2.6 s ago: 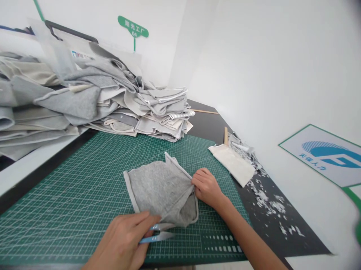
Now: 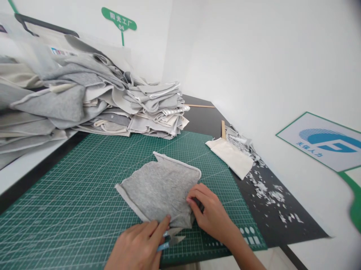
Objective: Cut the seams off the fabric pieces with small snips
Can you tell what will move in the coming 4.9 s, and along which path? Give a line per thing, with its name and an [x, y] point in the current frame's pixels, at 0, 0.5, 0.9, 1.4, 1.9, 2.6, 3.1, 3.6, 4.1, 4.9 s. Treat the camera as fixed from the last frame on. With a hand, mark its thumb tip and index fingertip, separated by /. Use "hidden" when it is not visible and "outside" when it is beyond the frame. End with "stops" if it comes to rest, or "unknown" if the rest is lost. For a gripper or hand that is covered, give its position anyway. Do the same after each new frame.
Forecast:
grey fabric piece with white seams: [160, 191] [164, 191] stops
right hand: [191, 199]/[189, 203] [197, 199]/[193, 201] [198, 201]/[195, 203] [200, 202]/[197, 203] [195, 209]/[187, 203] [177, 190]/[174, 190] [187, 182]/[185, 187] [260, 180]/[261, 181] [256, 177]/[257, 175] [193, 192]/[191, 194]

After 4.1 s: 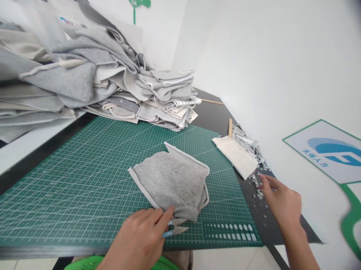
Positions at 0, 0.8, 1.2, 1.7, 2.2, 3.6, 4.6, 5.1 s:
right hand: [261, 179]/[261, 177] [198, 186]/[195, 188] [216, 182]/[215, 187] [260, 179]/[257, 172] [208, 190]/[204, 184] [199, 188]/[195, 187] [199, 187]/[196, 191] [231, 185]/[231, 187]

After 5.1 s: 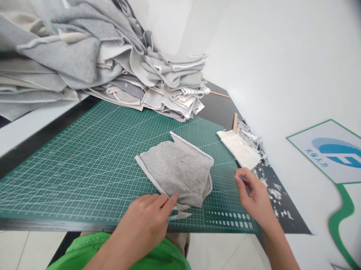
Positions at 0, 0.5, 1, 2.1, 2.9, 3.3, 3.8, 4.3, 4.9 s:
right hand: [236, 177]/[235, 179] [263, 185]/[259, 183] [255, 179]/[256, 172] [203, 178]/[200, 178] [219, 173]/[218, 176] [272, 183]/[272, 184] [274, 190]/[275, 186] [208, 175]/[205, 172] [202, 175]/[198, 176]

